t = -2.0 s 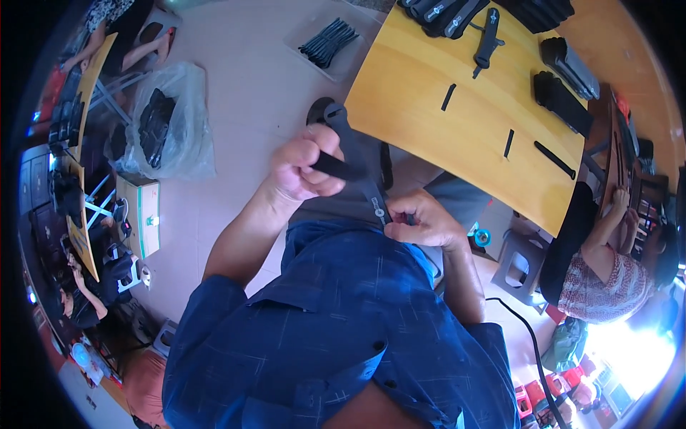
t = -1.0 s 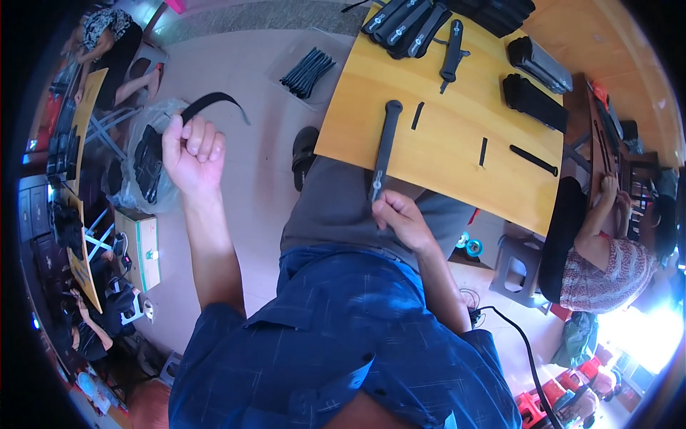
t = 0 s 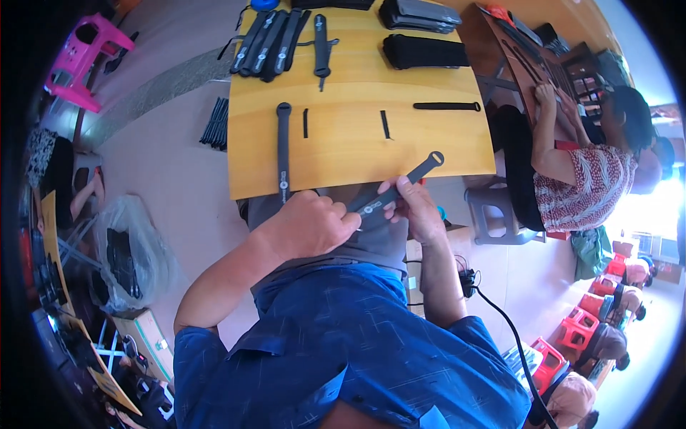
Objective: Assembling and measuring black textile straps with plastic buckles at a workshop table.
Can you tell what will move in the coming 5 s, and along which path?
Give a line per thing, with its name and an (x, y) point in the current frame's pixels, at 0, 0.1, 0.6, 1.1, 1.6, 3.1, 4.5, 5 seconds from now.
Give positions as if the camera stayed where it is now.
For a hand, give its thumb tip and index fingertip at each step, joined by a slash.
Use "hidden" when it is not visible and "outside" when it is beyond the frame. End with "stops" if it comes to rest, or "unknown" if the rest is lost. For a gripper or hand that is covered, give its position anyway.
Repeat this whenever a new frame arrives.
black strap with looped end: (394, 192) (410, 188) (448, 152) (443, 126) (445, 123) (454, 109) stops
gray strap stack with white logo: (283, 152) (283, 152) (283, 152) (283, 152) (283, 152) (307, 155) (269, 238) (285, 230)
small metal pick tool: (357, 228) (369, 219) (414, 152) (422, 132) (413, 114) hidden hidden (275, 263)
left hand: (347, 227)/(336, 228) (360, 220)/(348, 219) (419, 157)/(406, 161) (424, 137)/(408, 137) (413, 119)/(412, 105) (311, 249)/(310, 250) (260, 264)/(251, 264) (278, 269)/(271, 268)
right hand: (401, 176)/(381, 190) (420, 173)/(400, 184) (472, 158)/(467, 154) (431, 150)/(450, 132) (424, 140)/(443, 120) (322, 148)/(299, 147) (252, 247)/(260, 248) (275, 238)/(283, 238)

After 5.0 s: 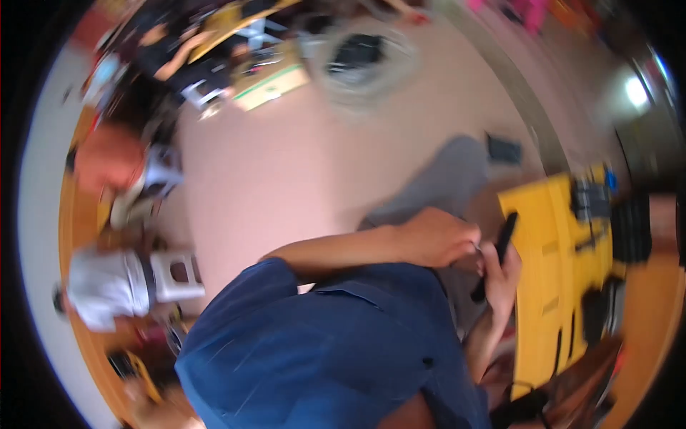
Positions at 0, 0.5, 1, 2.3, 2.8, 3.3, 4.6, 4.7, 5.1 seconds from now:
gray strap stack with white logo: (497, 253) (515, 268) (517, 265) stops
small metal pick tool: (476, 248) (513, 238) (514, 242) (517, 246) (518, 245) (520, 244) hidden hidden hidden
left hand: (471, 251)/(468, 244) (505, 235)/(506, 233) (510, 240)/(511, 236) (513, 243)/(512, 241) (515, 242)/(518, 236) (516, 242)/(522, 240) (513, 242)/(523, 240) (514, 242)/(523, 238) (513, 240)/(520, 233)
right hand: (490, 244)/(488, 251) (518, 266)/(521, 263) (515, 256)/(523, 249) stops

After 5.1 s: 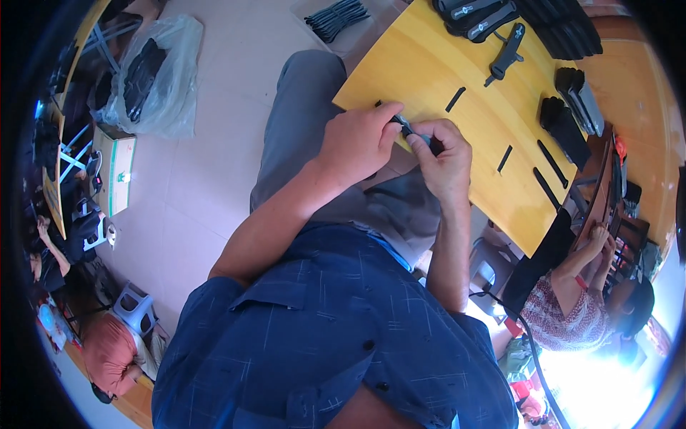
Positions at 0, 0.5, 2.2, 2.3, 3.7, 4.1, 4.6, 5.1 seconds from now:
gray strap stack with white logo: (423, 139) (422, 141) (410, 132) (408, 133) (408, 126) (411, 126) (407, 132) (408, 142)
left hand: (394, 127)/(398, 110) (388, 125)/(392, 109) (377, 117)/(376, 100) (378, 116)/(377, 99) (371, 117)/(373, 113) (373, 110)/(376, 110) (373, 110)/(370, 111) (376, 126)/(364, 124)
right hand: (412, 138)/(416, 131) (412, 139)/(414, 132) (396, 125)/(400, 124) (394, 124)/(399, 122) (392, 118)/(396, 117) (393, 116)/(396, 117) (392, 122)/(394, 121) (393, 129)/(396, 132)

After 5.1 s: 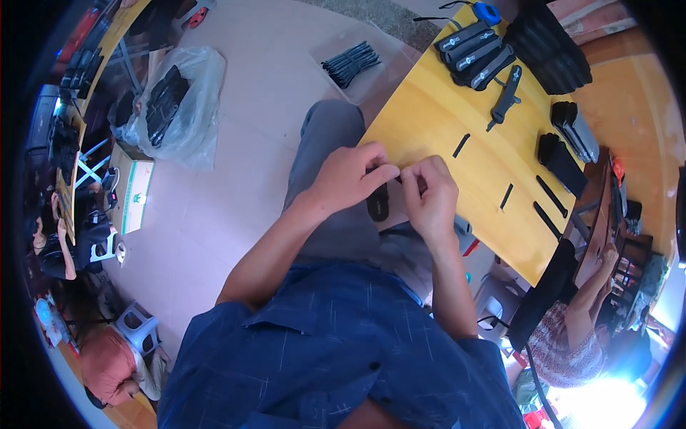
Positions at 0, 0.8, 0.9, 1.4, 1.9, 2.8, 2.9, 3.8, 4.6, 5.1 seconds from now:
gray strap stack with white logo: (420, 186) (417, 213) (396, 211) (392, 287) (405, 270) (411, 256) (416, 257) (286, 87) (339, 126) (436, 190)
black strap with looped end: hidden hidden hidden hidden hidden hidden hidden (524, 241) (537, 236) (541, 237)
small metal pick tool: hidden (388, 180) (388, 182) (393, 193) (399, 206) hidden hidden hidden hidden hidden
left hand: (392, 171)/(381, 169) (400, 200)/(385, 201) (396, 203)/(383, 205) (385, 241)/(363, 240) (402, 219)/(386, 229) (425, 236)/(408, 238) (432, 231)/(415, 236) (220, 77)/(234, 101) (276, 86)/(280, 112) (409, 141)/(405, 164)
right hand: (407, 173)/(410, 176) (405, 199)/(407, 203) (400, 203)/(404, 205) (383, 251)/(397, 257) (402, 243)/(416, 239) (421, 241)/(429, 251) (425, 243)/(434, 251) (549, 258)/(535, 265) (516, 235)/(530, 230) (440, 206)/(453, 185)

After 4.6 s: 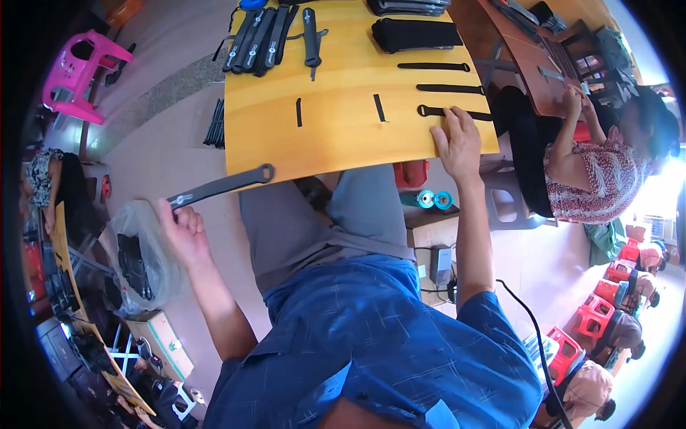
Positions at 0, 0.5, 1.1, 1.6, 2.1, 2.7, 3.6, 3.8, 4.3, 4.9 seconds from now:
gray strap stack with white logo: (218, 187) (300, 167) (291, 168) (294, 169) (294, 168) (298, 173) (299, 186) (291, 168) (294, 175) (286, 173)
small metal pick tool: hidden hidden (262, 180) (282, 175) (282, 174) (285, 176) hidden hidden hidden hidden
left hand: (159, 201)/(174, 214) (252, 155)/(266, 172) (257, 186)/(258, 190) (278, 180)/(278, 186) (277, 178)/(276, 184) (277, 181)/(274, 180) (282, 189)/(279, 188) (271, 175)/(269, 166) (270, 183)/(268, 170) (258, 181)/(255, 167)
right hand: (436, 129)/(445, 113) (313, 176)/(306, 152) (294, 171)/(288, 165) (294, 172)/(291, 165) (294, 173)/(292, 166) (295, 175)/(294, 170) (299, 183)/(300, 182) (291, 167)/(291, 166) (293, 180)/(290, 174) (289, 179)/(285, 172)

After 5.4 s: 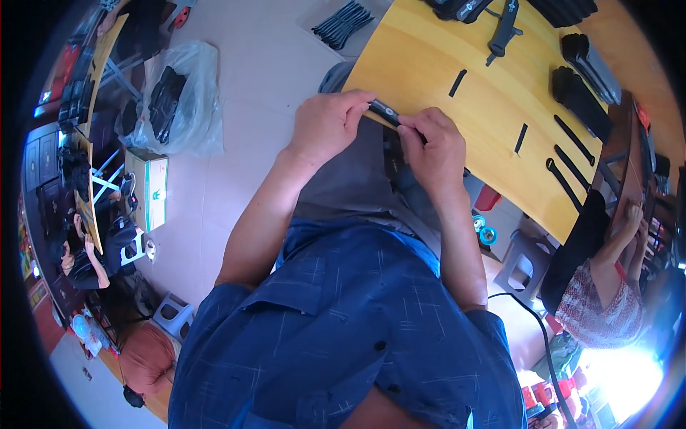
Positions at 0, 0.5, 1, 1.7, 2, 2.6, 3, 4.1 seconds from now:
gray strap stack with white logo: (401, 122) (403, 119) (408, 118) (485, 155) (483, 151) (454, 142) (441, 135) (370, 150)
small metal pick tool: hidden hidden hidden hidden (405, 152) (382, 175) hidden hidden
left hand: (364, 106)/(372, 100) (363, 94)/(373, 94) (371, 96)/(379, 94) (409, 141)/(420, 139) (403, 149)/(412, 147) (397, 197)/(377, 169) (386, 206)/(367, 201) (382, 229)/(361, 227)
right hand: (404, 130)/(404, 123) (407, 125)/(406, 120) (413, 123)/(412, 117) (419, 143)/(409, 145) (411, 155)/(413, 153) (398, 177)/(394, 182) (393, 197)/(389, 202) (394, 207)/(384, 201)

